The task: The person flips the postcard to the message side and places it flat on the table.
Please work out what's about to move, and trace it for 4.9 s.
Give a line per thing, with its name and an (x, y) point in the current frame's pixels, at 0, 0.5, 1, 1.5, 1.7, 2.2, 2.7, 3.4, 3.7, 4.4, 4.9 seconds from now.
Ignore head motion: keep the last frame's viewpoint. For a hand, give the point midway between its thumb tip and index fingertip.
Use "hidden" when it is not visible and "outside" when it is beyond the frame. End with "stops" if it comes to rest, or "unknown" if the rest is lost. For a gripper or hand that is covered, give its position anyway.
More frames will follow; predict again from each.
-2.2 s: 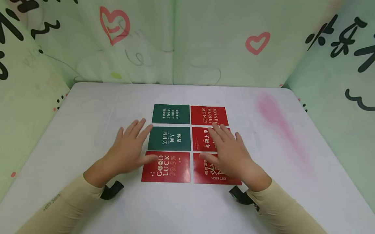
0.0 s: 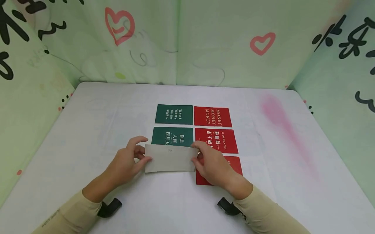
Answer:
red GOOD LUCK postcard: (170, 159) (170, 163) (170, 167) stops
red GET RICH postcard: (219, 170) (219, 170) (219, 170) (219, 170) (219, 170) (219, 170) (219, 170) (219, 171) (219, 169) (224, 163) (227, 158)
left hand: (156, 150) (159, 157) (160, 160) (159, 160) (158, 160) (159, 161) (196, 169) (207, 175) (208, 175) (209, 162) (210, 150)
right hand: (196, 156) (194, 159) (193, 163) (193, 162) (193, 163) (194, 165) (220, 170) (230, 174) (231, 174) (246, 158) (257, 155)

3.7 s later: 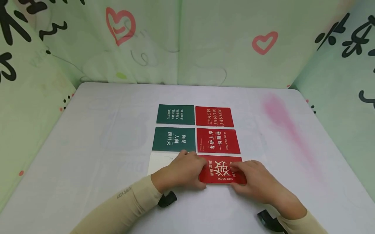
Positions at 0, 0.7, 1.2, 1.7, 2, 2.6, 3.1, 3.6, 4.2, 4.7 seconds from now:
red GET RICH postcard: (221, 169) (226, 163) (229, 158) (227, 163) (224, 167) (223, 171) stops
left hand: (210, 176) (211, 162) (212, 150) (210, 158) (209, 161) (210, 168) (208, 169) (208, 170) (208, 168) (210, 147)
right hand: (234, 175) (248, 158) (259, 156) (251, 157) (246, 162) (244, 167) (243, 167) (242, 168) (242, 168) (244, 148)

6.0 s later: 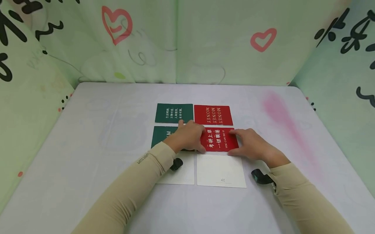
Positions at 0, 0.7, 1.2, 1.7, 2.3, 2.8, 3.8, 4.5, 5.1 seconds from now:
red YOU CAN DO IT postcard: (218, 140) (218, 139) (218, 139) (218, 139) (218, 135) (221, 131) (218, 139) stops
left hand: (210, 141) (209, 142) (210, 140) (209, 140) (210, 136) (208, 122) (208, 136) stops
right hand: (233, 142) (233, 141) (234, 141) (233, 141) (234, 136) (245, 128) (238, 137) stops

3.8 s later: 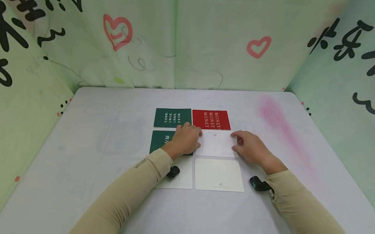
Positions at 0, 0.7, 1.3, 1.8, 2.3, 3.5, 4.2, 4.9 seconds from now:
green postcard with three lines of text: (171, 143) (171, 143) (171, 143) (171, 143) (172, 142) (171, 137) (172, 134) (172, 142)
left hand: (206, 140) (206, 141) (206, 141) (195, 135) (169, 142) (161, 134) (159, 128) (162, 141)
right hand: (236, 141) (236, 141) (236, 141) (227, 138) (198, 142) (194, 138) (197, 130) (194, 140)

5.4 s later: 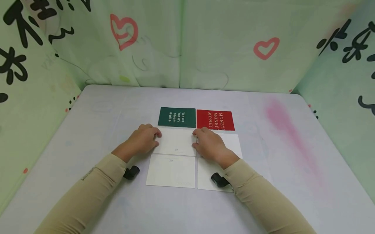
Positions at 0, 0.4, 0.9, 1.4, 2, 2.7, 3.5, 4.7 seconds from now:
left hand: (165, 140) (166, 137) (167, 135) (170, 118) (171, 118) (171, 117) (165, 107) (170, 118)
right hand: (197, 140) (197, 140) (196, 140) (195, 120) (193, 121) (195, 120) (201, 111) (198, 119)

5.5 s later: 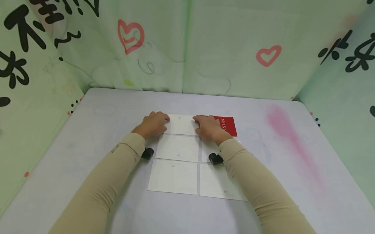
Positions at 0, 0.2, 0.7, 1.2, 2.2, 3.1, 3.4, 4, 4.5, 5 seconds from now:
red MONEY postcard: (218, 126) (218, 126) (217, 126) (218, 126) (219, 127) (218, 126) (221, 125) (222, 117) (222, 123) (221, 127)
left hand: (173, 124) (177, 123) (206, 125) (211, 127) (213, 128) (212, 128) (211, 124) (208, 110) (211, 120) (211, 124)
right hand: (199, 124) (202, 122) (230, 126) (232, 129) (234, 128) (233, 129) (237, 128) (247, 116) (243, 123) (240, 126)

